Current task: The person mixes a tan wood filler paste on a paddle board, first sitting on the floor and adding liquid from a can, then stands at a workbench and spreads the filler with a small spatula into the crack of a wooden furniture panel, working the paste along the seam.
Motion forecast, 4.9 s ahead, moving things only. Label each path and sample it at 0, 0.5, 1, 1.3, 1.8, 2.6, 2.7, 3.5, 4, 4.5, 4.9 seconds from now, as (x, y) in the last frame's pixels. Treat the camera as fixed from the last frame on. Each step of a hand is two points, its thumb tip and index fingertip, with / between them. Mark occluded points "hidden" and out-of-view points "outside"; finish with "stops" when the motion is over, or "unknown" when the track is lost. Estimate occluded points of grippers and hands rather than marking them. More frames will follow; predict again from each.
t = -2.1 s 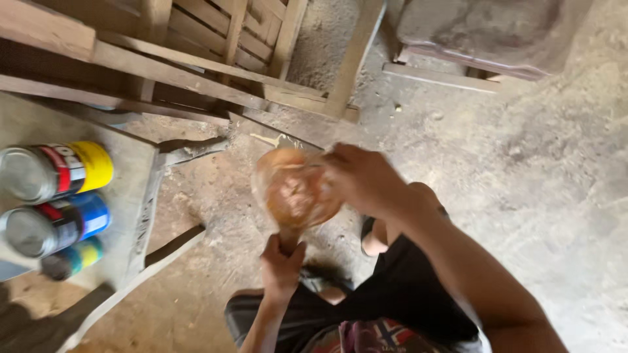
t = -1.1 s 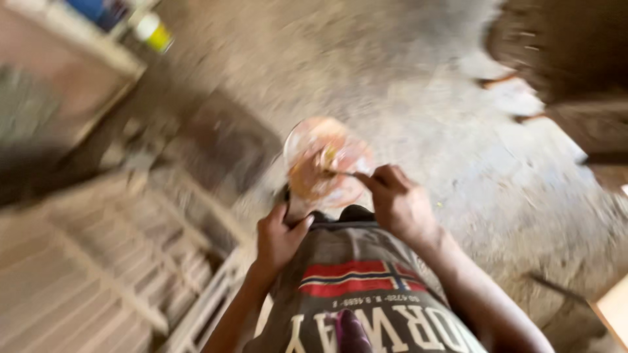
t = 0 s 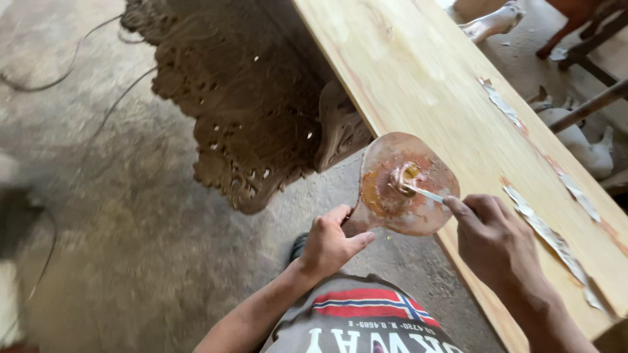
wooden mixing paddle: (405, 186) (404, 159) (404, 159) (414, 152) (418, 147) stops
small black-handled spatula: (432, 196) (424, 171) (423, 176) (433, 170) (439, 166) (445, 162) (454, 163) (447, 161) (445, 155) (456, 144) (435, 157)
left hand: (372, 236)/(356, 224) (358, 181)/(353, 172) (362, 179)/(363, 166) (375, 178)/(371, 156) (383, 172)/(373, 156) (384, 173)/(376, 159) (385, 173)/(377, 158) (386, 172)/(377, 157) (387, 171)/(378, 155) (381, 172)/(374, 154) (381, 172)/(374, 153)
right hand: (467, 218)/(450, 202) (440, 198)/(437, 179) (436, 197)/(436, 180) (448, 187)/(447, 174) (450, 179)/(448, 170) (460, 175)/(461, 166) (463, 173)/(464, 166) (463, 170)/(460, 164) (465, 167)/(460, 157) (465, 162)/(457, 153) (462, 176)/(450, 163)

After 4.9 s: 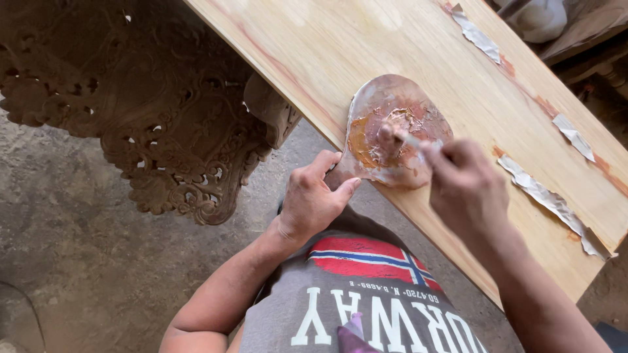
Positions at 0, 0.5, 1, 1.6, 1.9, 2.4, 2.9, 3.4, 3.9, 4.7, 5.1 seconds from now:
wooden mixing paddle: (395, 134) (392, 136) (396, 130) (394, 127) (393, 126) (391, 126) (373, 130) (280, 186) (111, 307) outside outside
small black-handled spatula: (414, 142) (416, 167) (435, 129) (436, 126) (425, 125) (413, 133) (403, 143) (309, 195) (129, 316) outside outside
left hand: (357, 182)/(341, 159) (358, 180)/(342, 164) (360, 172)/(342, 153) (360, 168)/(338, 150) (360, 167)/(333, 149) (360, 165)/(356, 173) (359, 209)/(350, 207) (297, 257)/(289, 259) outside outside outside
right hand: (451, 161)/(434, 149) (435, 178)/(432, 159) (443, 156)/(434, 141) (447, 148)/(437, 137) (440, 147)/(429, 138) (434, 148)/(425, 132) (434, 154)/(416, 142) (350, 202)/(322, 189) (166, 310)/(136, 313) outside outside

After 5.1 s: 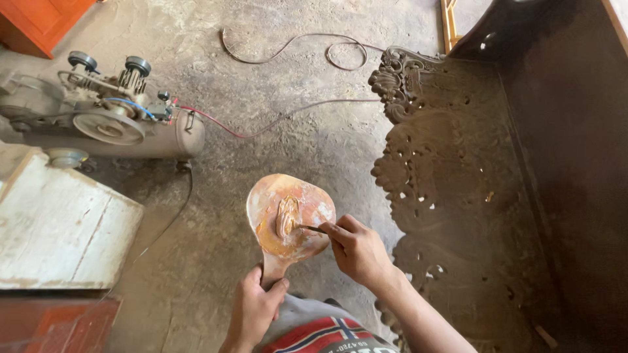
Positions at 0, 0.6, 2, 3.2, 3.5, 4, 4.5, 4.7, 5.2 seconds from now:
wooden mixing paddle: (289, 221) (314, 92) outside outside outside outside outside outside outside
small black-handled spatula: (313, 228) (327, 93) outside outside outside outside outside outside outside
left hand: (286, 279)/(279, 286) (296, 129)/(291, 134) outside outside outside outside outside outside outside
right hand: (334, 237)/(320, 227) (341, 103)/(332, 92) outside outside outside outside outside outside outside

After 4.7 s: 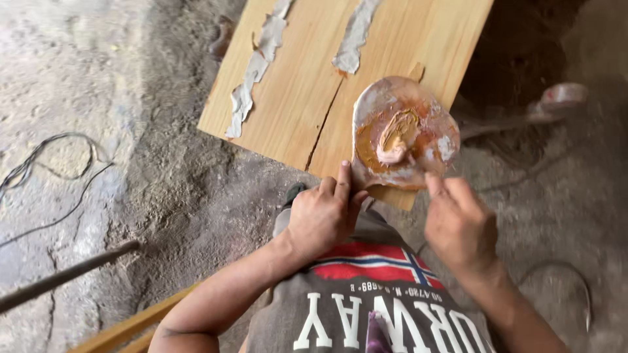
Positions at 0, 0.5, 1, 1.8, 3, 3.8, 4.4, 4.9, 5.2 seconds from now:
wooden mixing paddle: (402, 135) (408, 139) (405, 142) (413, 154) (413, 154) (428, 134) stops
small black-handled spatula: (426, 172) (440, 156) (412, 170) (433, 179) (437, 187) (445, 174) (457, 169) (428, 187) (428, 167)
left hand: (363, 198)/(344, 163) (363, 201)/(347, 162) (358, 199)/(342, 161) (351, 136)/(355, 122) (459, 56)/(453, 8) (373, 186)/(363, 174) stops
right hand: (441, 177)/(433, 164) (441, 190)/(433, 173) (441, 176)/(431, 170) (451, 201)/(445, 185) (463, 211)/(451, 190) (466, 190)/(464, 175) (474, 174)/(471, 162) (452, 200)/(447, 186) (438, 186)/(437, 171)

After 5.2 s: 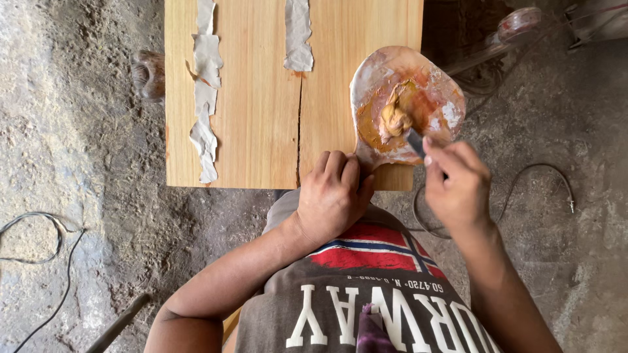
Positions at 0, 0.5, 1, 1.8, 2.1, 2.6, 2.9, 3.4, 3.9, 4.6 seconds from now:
small black-handled spatula: (415, 141) (409, 134) (402, 135) (440, 129) (430, 128) (439, 101) (414, 131) (438, 124) (429, 97) (420, 111)
right hand: (430, 156)/(425, 143) (428, 151)/(422, 137) (426, 147)/(421, 134) (458, 127)/(441, 123) (454, 126)/(447, 114) (450, 116)/(440, 106) (440, 137)/(427, 122) (470, 126)/(449, 125) (449, 99)/(431, 97) (453, 126)/(438, 118)

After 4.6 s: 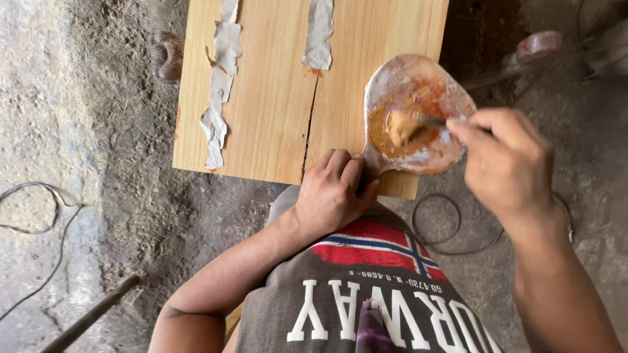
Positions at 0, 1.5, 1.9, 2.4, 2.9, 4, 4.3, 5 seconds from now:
wooden mixing paddle: (417, 117) (419, 118) (417, 118) (419, 117) (417, 117) (419, 121) (423, 121) (401, 142)
small black-handled spatula: (433, 122) (481, 131) (478, 122) (446, 132) (434, 120) (432, 115) (456, 137) (425, 180)
left hand: (374, 185)/(361, 166) (374, 184)/(360, 169) (373, 184)/(361, 167) (374, 186)/(362, 168) (376, 184)/(360, 173) (375, 191)/(359, 175) (365, 178)/(355, 166) (334, 178)/(325, 152)
right hand: (464, 139)/(450, 130) (496, 163)/(491, 147) (480, 150)/(485, 127) (464, 146)/(459, 126) (464, 122)/(446, 106) (467, 119)/(439, 112) (481, 156)/(473, 135) (435, 219)/(430, 199)

